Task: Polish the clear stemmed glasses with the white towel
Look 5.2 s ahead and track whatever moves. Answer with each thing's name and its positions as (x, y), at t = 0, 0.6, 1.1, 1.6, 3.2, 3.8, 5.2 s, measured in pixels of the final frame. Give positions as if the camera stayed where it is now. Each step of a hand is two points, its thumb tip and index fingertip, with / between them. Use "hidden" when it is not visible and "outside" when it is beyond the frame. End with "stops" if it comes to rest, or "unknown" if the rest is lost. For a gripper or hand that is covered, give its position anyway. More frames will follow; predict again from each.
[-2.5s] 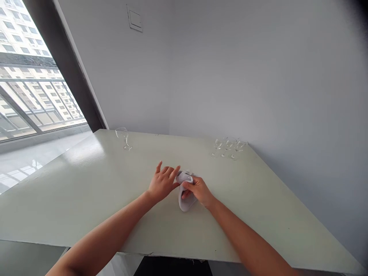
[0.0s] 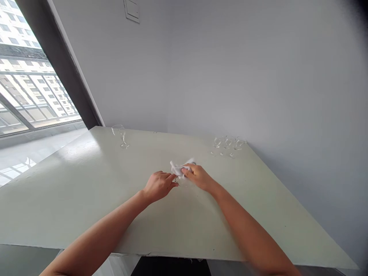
white towel: (181, 168) (169, 167) (169, 191) (172, 176) (173, 193) (183, 190) (171, 176)
clear stemmed glass: (176, 176) (169, 161) (167, 171) (162, 168) (164, 165) (239, 155) (239, 153)
left hand: (176, 183)/(174, 180) (165, 172)/(164, 155) (172, 173)/(172, 162) (168, 167)/(165, 163) (174, 173)/(165, 157) (186, 195)/(188, 178) (161, 163)/(159, 165)
right hand: (182, 170)/(178, 172) (172, 167)/(167, 164) (175, 175)/(172, 179) (169, 179)/(168, 176) (169, 175)/(168, 172) (233, 159)/(232, 160) (192, 173)/(191, 172)

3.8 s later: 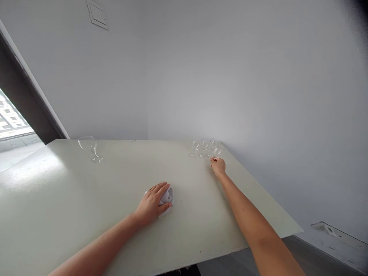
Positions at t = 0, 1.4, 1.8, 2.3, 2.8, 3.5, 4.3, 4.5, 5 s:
white towel: (166, 199) (151, 186) (162, 196) (164, 196) (161, 192) (156, 203) (157, 201) (161, 202) (177, 186)
clear stemmed glass: (90, 149) (90, 149) (90, 149) (90, 149) (90, 149) (90, 149) (90, 149) (90, 148) (145, 160)
left hand: (170, 203)/(171, 185) (140, 174)/(138, 176) (143, 183)/(146, 180) (150, 187)/(148, 192) (141, 174)/(146, 175) (138, 194)/(136, 192) (105, 145)/(98, 143) (102, 141)/(97, 141) (150, 164)/(143, 154)
right hand: (211, 160)/(210, 161) (174, 179)/(172, 179) (181, 177)/(181, 175) (180, 185)/(177, 184) (187, 172)/(184, 173) (167, 190)/(164, 190) (154, 201)/(156, 187) (158, 200)/(162, 195) (179, 169)/(178, 170)

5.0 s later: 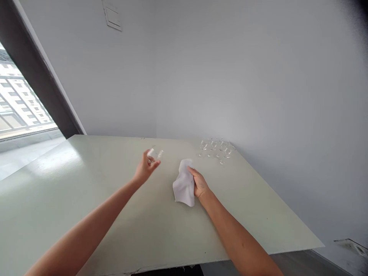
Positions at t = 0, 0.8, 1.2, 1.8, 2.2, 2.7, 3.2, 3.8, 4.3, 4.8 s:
white towel: (184, 185) (162, 192) (164, 193) (183, 181) (183, 180) (166, 194) (170, 198) (183, 187) (180, 184) (177, 187)
clear stemmed glass: (154, 157) (164, 174) (164, 175) (159, 168) (160, 168) (161, 172) (162, 172) (159, 170) (164, 173) (164, 174)
left hand: (159, 161)/(152, 151) (165, 179)/(166, 166) (166, 179)/(167, 168) (165, 174)/(158, 160) (165, 174)/(159, 160) (166, 177)/(163, 165) (166, 178)/(163, 165) (166, 175)/(159, 161) (169, 179)/(163, 164) (169, 179)/(164, 165)
right hand: (187, 167)/(186, 168) (172, 181)/(166, 177) (170, 183)/(166, 180) (192, 170)/(194, 173) (190, 173)/(189, 170) (172, 182)/(168, 170) (172, 188)/(169, 171) (185, 173)/(183, 167) (184, 173)/(182, 166) (179, 178)/(177, 168)

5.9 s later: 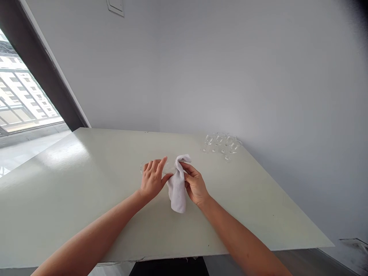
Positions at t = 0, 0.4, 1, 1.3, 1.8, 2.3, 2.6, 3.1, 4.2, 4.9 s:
white towel: (178, 185) (177, 186) (176, 186) (184, 172) (176, 178) (176, 177) (175, 179) (179, 181) (183, 187) (182, 197)
clear stemmed glass: (167, 166) (168, 167) (168, 167) (165, 165) (167, 167) (165, 167) (167, 168) (173, 170) (174, 178) (173, 187)
left hand: (172, 173)/(167, 158) (172, 173)/(167, 158) (173, 175)/(169, 160) (171, 171)/(165, 156) (171, 173)/(167, 158) (170, 172)/(166, 158) (169, 173)/(169, 159) (173, 175)/(173, 162) (172, 184)/(172, 175) (171, 186)/(166, 191)
right hand: (182, 172)/(180, 163) (181, 172)/(179, 165) (178, 176)/(177, 172) (191, 167)/(190, 167) (180, 173)/(176, 165) (175, 182)/(172, 165) (173, 183)/(170, 170) (181, 171)/(179, 179) (183, 185)/(182, 190) (183, 199)/(184, 201)

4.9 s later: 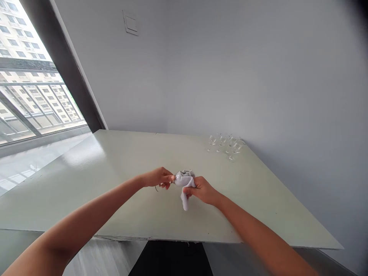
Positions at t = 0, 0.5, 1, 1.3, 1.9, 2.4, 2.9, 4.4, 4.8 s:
white towel: (185, 187) (184, 187) (190, 180) (182, 184) (185, 185) (188, 186) (180, 179) (180, 204) (180, 204)
clear stemmed glass: (178, 179) (178, 177) (173, 177) (176, 179) (177, 156) (187, 154) (175, 159) (160, 145) (195, 150)
left hand: (176, 177)/(171, 184) (176, 183)/(173, 178) (171, 182)/(167, 186) (171, 180)/(173, 182) (175, 166)/(175, 156) (178, 159)/(179, 151) (179, 155)/(172, 150) (172, 148)/(158, 139) (194, 163)/(182, 143)
right hand: (186, 188)/(187, 191) (182, 189)/(182, 195) (189, 187)/(184, 170) (182, 171)/(180, 173) unknown

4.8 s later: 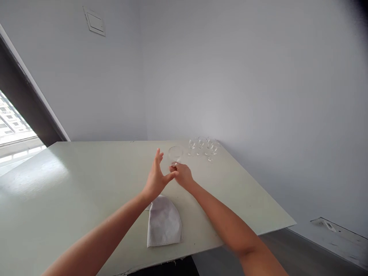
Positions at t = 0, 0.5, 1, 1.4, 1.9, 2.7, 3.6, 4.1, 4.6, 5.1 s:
white towel: (164, 222) (164, 222) (164, 222) (160, 215) (162, 184) (165, 167) (85, 187) (7, 207) (112, 225) outside
clear stemmed glass: (175, 157) (203, 153) (203, 153) (200, 153) stops
left hand: (174, 173)/(161, 152) (152, 181)/(152, 176) (144, 195)/(152, 185) (148, 200)/(154, 199) (137, 158)/(147, 147) (171, 175)/(169, 162) unknown
right hand: (172, 168)/(172, 173) (199, 159)/(199, 163) (199, 161)/(202, 160) (161, 237)/(159, 234) (168, 208)/(162, 195) (183, 185)/(181, 189) (185, 187)/(184, 190) (181, 192)/(178, 194) (187, 186)/(185, 187) (185, 183)/(183, 186)

